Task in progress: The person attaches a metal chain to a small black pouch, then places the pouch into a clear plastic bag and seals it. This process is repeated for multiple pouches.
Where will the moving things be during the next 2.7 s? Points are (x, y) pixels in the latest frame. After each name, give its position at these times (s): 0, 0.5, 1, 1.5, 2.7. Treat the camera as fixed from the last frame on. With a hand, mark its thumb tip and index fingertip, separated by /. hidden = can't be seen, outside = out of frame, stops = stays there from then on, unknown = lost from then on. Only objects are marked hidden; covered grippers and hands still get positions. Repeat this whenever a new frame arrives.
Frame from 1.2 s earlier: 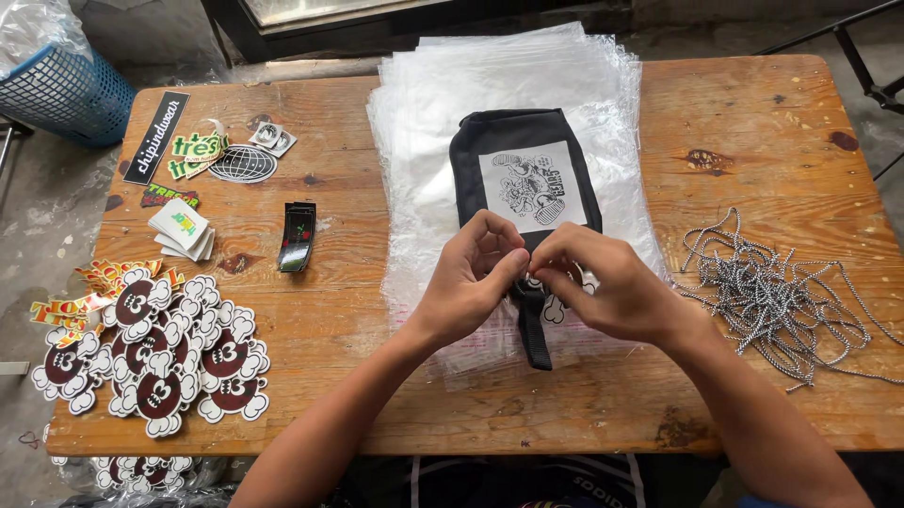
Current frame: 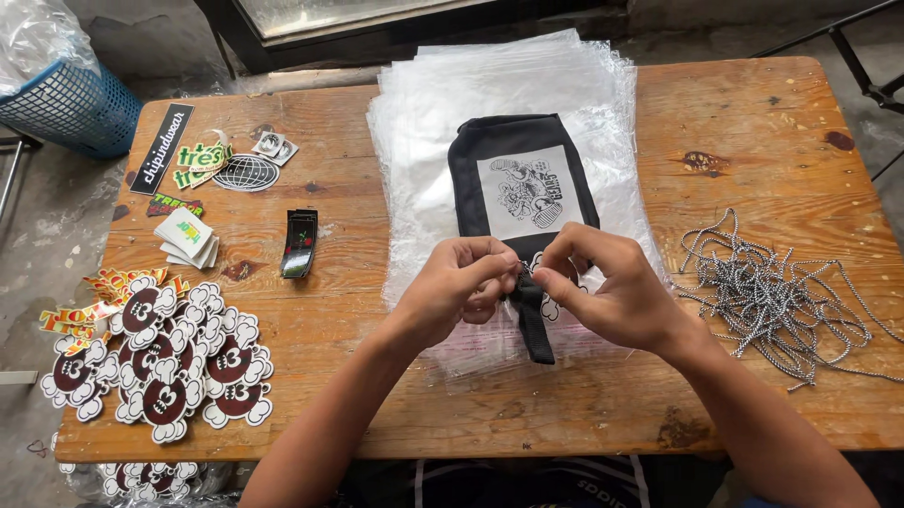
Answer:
left hand: (511, 262)/(514, 273) (530, 261)/(537, 255) (521, 260)/(532, 258) (522, 263)/(527, 262) (519, 255)/(526, 255)
right hand: (538, 270)/(541, 276) (538, 256)/(532, 264) (531, 262)/(523, 255) (534, 260)/(530, 270) (534, 258)/(531, 258)

